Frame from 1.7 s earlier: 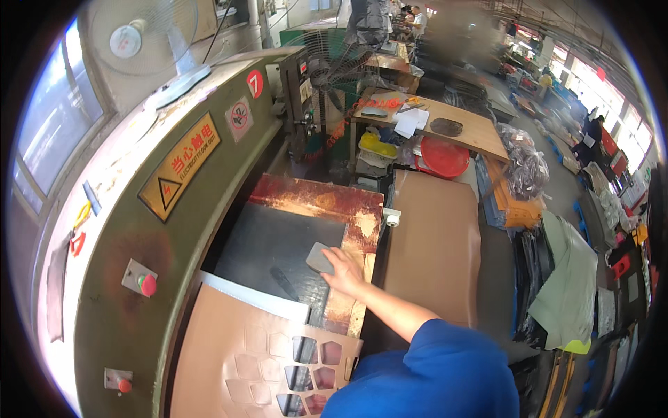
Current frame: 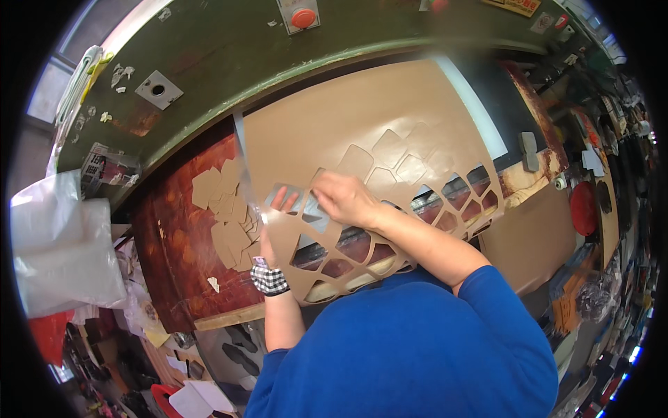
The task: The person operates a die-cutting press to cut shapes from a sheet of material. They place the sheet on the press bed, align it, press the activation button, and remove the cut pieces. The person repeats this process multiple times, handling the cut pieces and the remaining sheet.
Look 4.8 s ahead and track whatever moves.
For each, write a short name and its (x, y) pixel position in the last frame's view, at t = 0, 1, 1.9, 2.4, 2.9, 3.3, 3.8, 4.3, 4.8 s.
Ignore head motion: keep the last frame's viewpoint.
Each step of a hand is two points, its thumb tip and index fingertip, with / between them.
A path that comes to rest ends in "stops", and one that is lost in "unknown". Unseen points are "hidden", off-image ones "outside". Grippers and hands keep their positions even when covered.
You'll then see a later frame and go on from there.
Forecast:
tan leather sheet with cut-out holes: (365, 172) (400, 155) (435, 137) (451, 136) (471, 139) (482, 137) (506, 126) (495, 128) (497, 123)
bunch of tan cut leather pieces: hidden (350, 192) (419, 159) (420, 160) (422, 160) (413, 156) (402, 151) hidden hidden
left hand: (273, 210)/(284, 186) (285, 214)/(278, 185) (340, 153)/(345, 146) (338, 161)/(336, 149) (343, 160)/(353, 150) (391, 167)/(393, 150) (386, 165)/(386, 150) (389, 176)/(398, 117) (390, 174)/(386, 118)
right hand: (315, 194)/(308, 184) (316, 191)/(319, 185) (379, 177)/(367, 148) (387, 177)/(360, 141) (395, 163)/(398, 129) (389, 155)/(392, 162) (405, 157)/(408, 152) (423, 170)/(423, 134) (418, 159)/(416, 145)

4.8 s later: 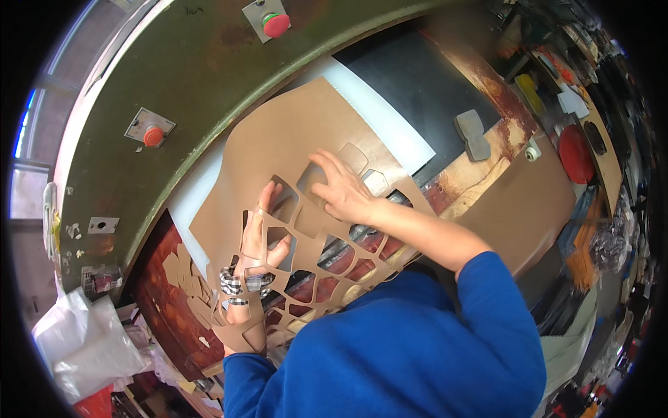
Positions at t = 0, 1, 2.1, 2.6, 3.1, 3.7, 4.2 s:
tan leather sheet with cut-out holes: (308, 204) (305, 205) (315, 204) (334, 194) (335, 207) (322, 188) (312, 199)
bunch of tan cut leather pieces: hidden (304, 218) (320, 211) (166, 273) (172, 280) stops
left hand: (288, 237)/(267, 183) (333, 208)/(334, 205) (339, 200)/(323, 180) (197, 268)/(181, 256) (254, 283)/(235, 280) (206, 258)/(197, 259) (223, 266)/(205, 263)
right hand: (325, 201)/(317, 189) (338, 160)/(326, 160) (365, 151)/(378, 149) (403, 183)/(399, 167) (448, 162)/(455, 155) (458, 151)/(474, 131) (461, 142)/(475, 121)

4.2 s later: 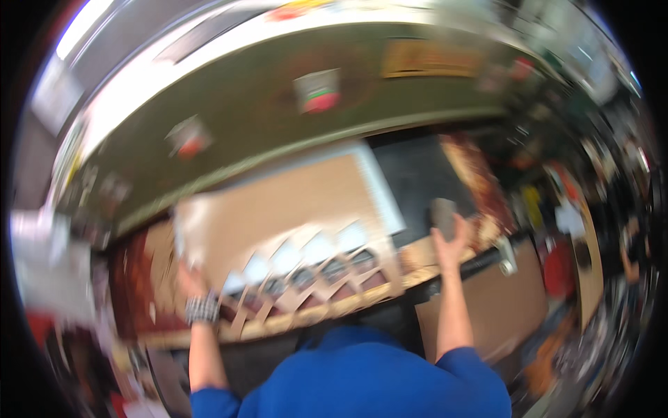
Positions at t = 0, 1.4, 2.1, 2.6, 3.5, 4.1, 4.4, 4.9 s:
grey metal cutting die: (444, 219) hidden hidden (191, 246) (236, 257) (221, 245) (214, 239) (204, 229)
tan leather sheet with cut-out holes: (287, 240) (251, 224) (280, 213) (280, 213) (271, 271) (252, 255) (265, 238) (265, 238)
worn red sliding press table with cutting mats: (303, 240) (286, 216) (336, 210) (324, 235) (235, 284) (259, 253) (301, 229) (312, 230)
left hand: (196, 266)/(183, 256) (184, 271)/(176, 267) (191, 258)/(188, 259) (199, 287)/(194, 284) (212, 331)/(206, 329) (187, 286)/(182, 286) (170, 268)/(169, 271) (189, 274)/(186, 274)
right hand: (432, 230)/(450, 213) (299, 126)/(345, 104) (345, 205)/(351, 210) (245, 226)/(253, 199) (226, 282)/(217, 243) (285, 141)/(334, 119) (315, 183)/(342, 168) (332, 223)/(339, 221)

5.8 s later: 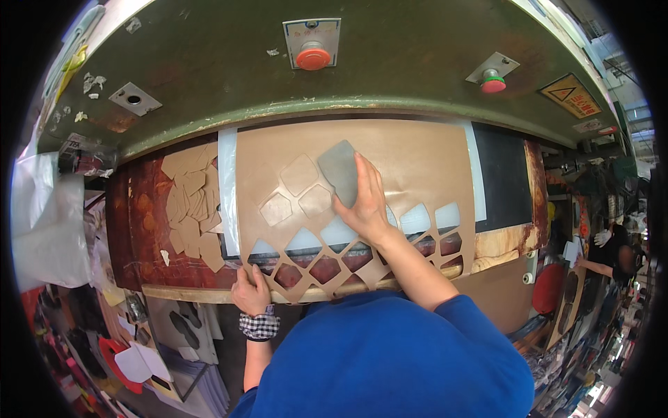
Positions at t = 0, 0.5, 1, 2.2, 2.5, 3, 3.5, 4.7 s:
grey metal cutting die: (340, 172) (363, 159) hidden (458, 148) (456, 154) (465, 162) stops
tan leather sheet with cut-out holes: (353, 204) (363, 208) (444, 194) (439, 200) (442, 196) (459, 204) (499, 197) (497, 216)
worn red sliding press table with cutting mats: (339, 214) (368, 219) (456, 195) (444, 198) (444, 198) (458, 216) (487, 209) (468, 197)
left hand: (254, 266)/(248, 268) (251, 255)/(242, 260) (269, 238)/(253, 235) (324, 282)/(315, 292) (324, 279)/(310, 283) (329, 277)/(314, 285) (363, 254)/(342, 263) (320, 242)/(299, 235)
right hand: (338, 195)/(361, 154) (473, 93)/(515, 96) (500, 176)/(507, 176) (466, 166)/(479, 135) (461, 172)/(486, 135) (541, 108)/(568, 113) (547, 191)/(557, 179) (497, 281)/(497, 273)

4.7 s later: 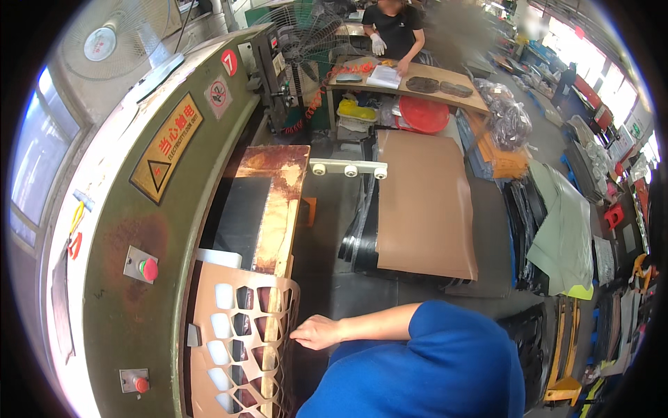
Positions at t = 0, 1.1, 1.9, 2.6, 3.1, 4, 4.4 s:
grey metal cutting die: (194, 335) (194, 335) (231, 323) (241, 289) (241, 289) (241, 289) (273, 269)
tan leather sheet with cut-out holes: (235, 345) (247, 356) (252, 352) (248, 355) (268, 338) (275, 311) (293, 304)
worn red sliding press table with cutting mats: (245, 303) (253, 338) (240, 356) (244, 362) (265, 306) (287, 241) (287, 281)
left hand: outside outside outside outside outside (284, 417)/outside outside
right hand: (300, 341)/(294, 337) (320, 287)/(295, 278) (224, 353)/(206, 316) (214, 298)/(214, 267) (192, 233)/(196, 183) (277, 218)/(268, 191) (272, 261)/(254, 220)

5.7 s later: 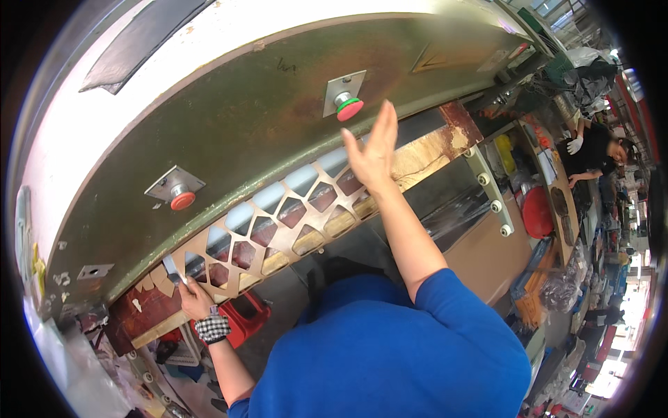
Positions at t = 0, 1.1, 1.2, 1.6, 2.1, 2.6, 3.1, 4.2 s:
grey metal cutting die: hidden (320, 168) (319, 175) (389, 185) (469, 222) stops
tan leather sheet with cut-out holes: (271, 225) (316, 232) (316, 232) (314, 261) (326, 268) (337, 258) (337, 225) (338, 247)
worn red sliding press table with cutting mats: (292, 225) (469, 270) stops
left hand: (186, 276)/(186, 278) (274, 255)/(260, 245) (273, 254)/(259, 245) (209, 281)/(196, 276) (268, 312)/(262, 307) (293, 331)/(277, 322) (241, 277)/(230, 257) (195, 279)/(178, 264)
right hand: (347, 133)/(387, 104) (334, 214)/(350, 173) (330, 216)/(344, 180) (402, 212)/(422, 189) (444, 209)/(456, 195) (295, 287)/(294, 281) (279, 285)/(281, 289) (299, 315)/(306, 320)

